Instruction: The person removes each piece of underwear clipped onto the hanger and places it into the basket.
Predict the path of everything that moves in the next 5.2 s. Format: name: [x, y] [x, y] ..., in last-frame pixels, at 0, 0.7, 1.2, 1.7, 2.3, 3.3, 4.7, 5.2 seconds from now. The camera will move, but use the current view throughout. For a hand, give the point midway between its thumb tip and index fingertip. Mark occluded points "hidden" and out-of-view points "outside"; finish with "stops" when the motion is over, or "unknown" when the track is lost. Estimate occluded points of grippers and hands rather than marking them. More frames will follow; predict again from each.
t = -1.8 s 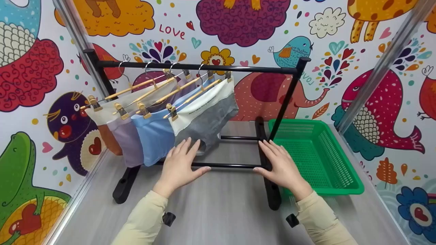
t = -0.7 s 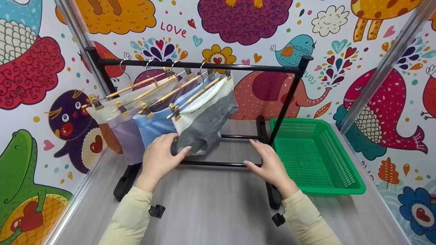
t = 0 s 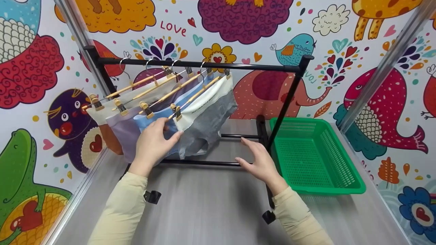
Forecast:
gray underwear with white waistband: [207, 118] [207, 118] [207, 118] [207, 118] [206, 118] [207, 121] [221, 143] [228, 149]
wooden clip hanger: [201, 93] [201, 93] [201, 93] [202, 92] [202, 92] [205, 90] [219, 111] [226, 122]
left hand: [175, 131] [180, 117] [183, 109] [185, 109] [183, 111] [179, 105] [186, 119] [193, 128]
right hand: [239, 152] [234, 151] [230, 149] [228, 141] [227, 131] [242, 111] [257, 103] [263, 115]

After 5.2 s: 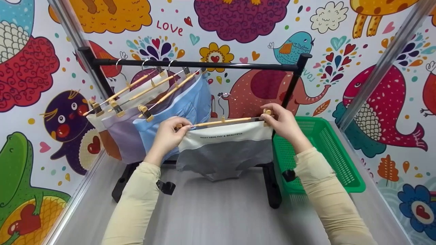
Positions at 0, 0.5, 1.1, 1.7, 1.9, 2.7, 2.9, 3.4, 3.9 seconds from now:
gray underwear with white waistband: [226, 149] [228, 156] [229, 165] [229, 171] stops
wooden clip hanger: [224, 122] [228, 130] [230, 140] [231, 146] stops
left hand: [190, 129] [196, 136] [198, 145] [201, 150] [201, 151] stops
right hand: [261, 115] [267, 126] [266, 140] [267, 146] stops

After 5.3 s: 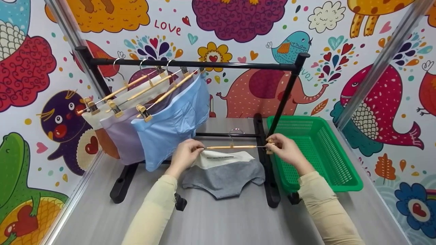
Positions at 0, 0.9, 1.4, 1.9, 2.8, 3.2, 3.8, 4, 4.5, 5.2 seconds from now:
right hand: [266, 146] [263, 143] [252, 147] [250, 150] [253, 151] stops

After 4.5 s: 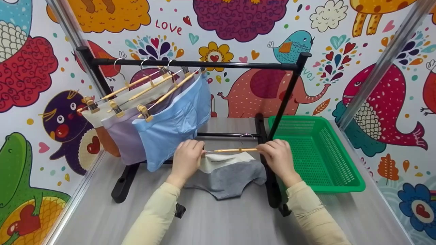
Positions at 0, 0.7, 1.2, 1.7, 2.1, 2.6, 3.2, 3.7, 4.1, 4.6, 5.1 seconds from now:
wooden clip hanger: [240, 150] [240, 147] [241, 148] [240, 148] [239, 149] [236, 150] [235, 150] [235, 151] [235, 151] [233, 151] [229, 150]
left hand: [204, 150] [204, 147] [205, 148] [204, 148] [207, 147] [215, 150] [215, 152] [215, 154] [214, 155] [212, 155] [209, 154]
right hand: [257, 152] [257, 150] [257, 150] [257, 151] [256, 151] [253, 152] [252, 153] [251, 153] [251, 153] [249, 153] [245, 156]

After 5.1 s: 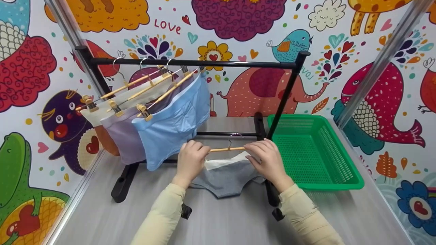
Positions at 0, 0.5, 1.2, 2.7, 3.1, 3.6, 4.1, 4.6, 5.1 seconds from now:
gray underwear with white waistband: [225, 176] [225, 176] [225, 176] [223, 176] [224, 178] [224, 176] [224, 176] [227, 173] [235, 163]
wooden clip hanger: [229, 149] [225, 147] [223, 147] [223, 148] [223, 148] [222, 148] [219, 148] [216, 146] [213, 143]
left hand: [209, 153] [205, 152] [203, 152] [203, 153] [204, 153] [202, 154] [199, 154] [197, 153] [194, 151]
right hand: [245, 155] [238, 164] [230, 177] [229, 187] [229, 187] [231, 186] [233, 182] [239, 170] [251, 157]

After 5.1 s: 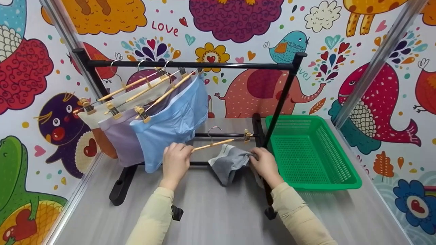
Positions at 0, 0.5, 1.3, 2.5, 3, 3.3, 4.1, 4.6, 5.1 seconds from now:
gray underwear with white waistband: [234, 164] [255, 158] [282, 145] [302, 159] [296, 164] stops
wooden clip hanger: [212, 144] [211, 142] [211, 139] [213, 134] [214, 131] [215, 125] [217, 115] [219, 106] [220, 98]
left hand: [192, 152] [191, 151] [190, 147] [191, 142] [193, 138] [194, 133] [195, 122] [197, 115] [199, 106]
right hand: [250, 158] [265, 146] [297, 134] [316, 147] [313, 152] [309, 154] [303, 157] [296, 158] [290, 157]

